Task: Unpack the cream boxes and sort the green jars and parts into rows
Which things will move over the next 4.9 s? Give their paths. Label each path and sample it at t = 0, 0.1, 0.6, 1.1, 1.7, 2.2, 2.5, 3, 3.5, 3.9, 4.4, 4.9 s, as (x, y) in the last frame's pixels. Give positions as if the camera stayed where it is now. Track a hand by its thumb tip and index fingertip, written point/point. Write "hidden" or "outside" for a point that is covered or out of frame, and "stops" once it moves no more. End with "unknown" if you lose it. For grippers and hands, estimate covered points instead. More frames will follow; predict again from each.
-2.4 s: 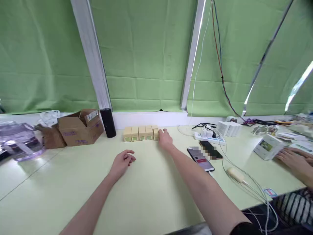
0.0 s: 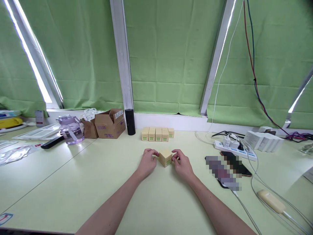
small tan cream box: (165, 158) (165, 158) (165, 158) (165, 157) (163, 154) (165, 151) (166, 154) (168, 156) (168, 159) (169, 159) (169, 158) (166, 155)
left hand: (154, 159)/(159, 157) (154, 159)/(158, 158) (155, 161)/(158, 147) (168, 166)/(161, 152) (164, 158)/(159, 149) (159, 154)/(163, 149) (160, 155)/(164, 151) (164, 161)/(166, 153) (166, 165)/(166, 158) (165, 164)/(168, 158) (163, 164)/(167, 156) (163, 161)/(164, 155)

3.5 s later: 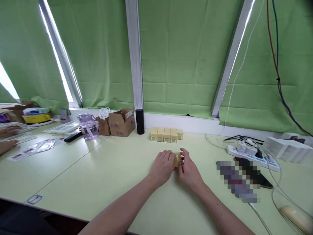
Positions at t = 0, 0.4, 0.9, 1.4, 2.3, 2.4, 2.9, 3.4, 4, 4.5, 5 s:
small tan cream box: (177, 159) (178, 160) (177, 159) (175, 156) (175, 155) (175, 155) (174, 156) (178, 158) (175, 154) (169, 146) (168, 145)
green jar shell: hidden hidden hidden hidden (175, 156) (175, 156) (175, 157) (179, 159) (183, 154) (187, 156) (186, 159)
clear plastic jar holder: hidden hidden hidden hidden hidden hidden hidden hidden (179, 156) (185, 158) (184, 161)
left hand: (175, 165)/(175, 159) (174, 164)/(176, 159) (172, 164)/(176, 157) (172, 162)/(173, 155) (173, 163)/(173, 148) (172, 162)/(173, 148) (171, 163)/(172, 148) (175, 164)/(180, 151) (170, 159)/(173, 146) (167, 153)/(163, 139) (163, 145)/(164, 144)
right hand: (181, 164)/(180, 150) (180, 164)/(180, 149) (184, 162)/(183, 149) (188, 158)/(185, 150) (186, 158)/(180, 152) (187, 158)/(181, 152) (183, 162)/(178, 155) (183, 159)/(180, 162) (188, 152)/(187, 153) (192, 151)/(190, 152) (189, 154)/(187, 153)

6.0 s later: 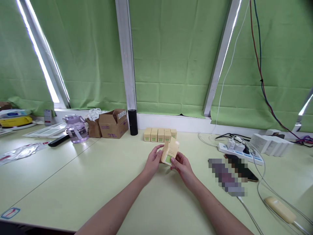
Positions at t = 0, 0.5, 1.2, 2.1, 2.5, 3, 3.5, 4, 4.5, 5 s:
small tan cream box: (169, 152) (171, 150) (170, 150) (171, 150) (171, 151) (174, 153) (174, 155) (166, 146) (168, 151) (147, 135)
left hand: (163, 150)/(165, 147) (168, 158)/(169, 147) (167, 156)/(167, 148) (167, 157)/(166, 151) (164, 154)/(165, 151) (168, 156)/(166, 151) (167, 155)/(166, 159) (159, 150)/(158, 150) (156, 153)/(163, 155) (141, 140)/(139, 141)
right hand: (172, 158)/(171, 154) (173, 154)/(174, 151) (172, 157)/(174, 151) (174, 154)/(175, 152) (174, 154)/(174, 153) (175, 154)/(171, 153) (175, 154)/(173, 155) (168, 161)/(171, 155) (166, 166)/(168, 163) (165, 165)/(167, 163)

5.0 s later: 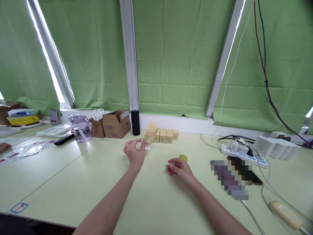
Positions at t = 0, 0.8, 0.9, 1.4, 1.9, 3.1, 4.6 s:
small tan cream box: (149, 135) (136, 147) stops
green jar shell: (183, 158) (183, 158) (183, 158) (182, 159) (177, 154) (173, 155) (171, 160)
left hand: (144, 140)/(142, 141) (131, 145)/(129, 150) (130, 144)/(128, 148) (133, 143)/(133, 139) (157, 152)/(160, 149) (168, 154)/(168, 151) (165, 158)/(166, 159)
right hand: (167, 165)/(169, 164) (173, 160)/(173, 160) (180, 156)/(179, 154) (185, 167)/(183, 155) (176, 157)/(176, 151) (172, 159)/(179, 149) (170, 167)/(173, 153)

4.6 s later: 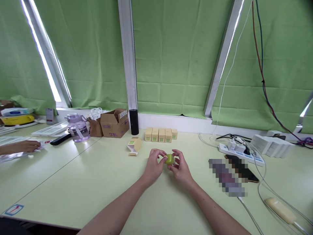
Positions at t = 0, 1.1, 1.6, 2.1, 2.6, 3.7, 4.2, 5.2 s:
green jar shell: (170, 159) (158, 150) (152, 150) (152, 150) (153, 150) (169, 152) (170, 154) (165, 155)
white inner cream pot: hidden (162, 150) (155, 148) (155, 148) (156, 149) (173, 153) (174, 155) (168, 156)
clear plastic jar holder: (174, 160) (171, 159) (176, 152) (188, 149) stops
left hand: (164, 157)/(165, 158) (156, 146)/(153, 151) (152, 150)/(150, 151) (152, 150)/(150, 151) (152, 151)/(151, 152) (157, 148)/(157, 156) (160, 151)/(158, 154) (168, 157)/(168, 152)
right hand: (169, 166)/(172, 152) (171, 165)/(173, 151) (177, 157)/(178, 147) (189, 152)/(189, 145) (187, 150)/(188, 140) (172, 153)/(171, 152) (174, 152)/(172, 156) (171, 160)/(167, 152)

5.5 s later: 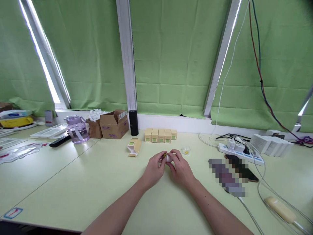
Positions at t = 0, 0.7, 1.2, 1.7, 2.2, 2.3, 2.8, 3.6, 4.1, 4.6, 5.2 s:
white inner cream pot: (169, 158) (167, 157) (168, 157) (168, 157) (170, 156) (170, 157) (169, 158) (166, 157) (168, 157) (170, 157) (179, 151)
right hand: (170, 161)/(167, 155) (170, 159)/(165, 155) (172, 159)/(166, 154) (173, 159)/(172, 149) (170, 159)/(169, 155) (171, 160)/(169, 153) (172, 161)/(166, 153) (171, 161)/(164, 152) (171, 160)/(166, 153) (172, 158)/(169, 155) (183, 149)/(178, 150)

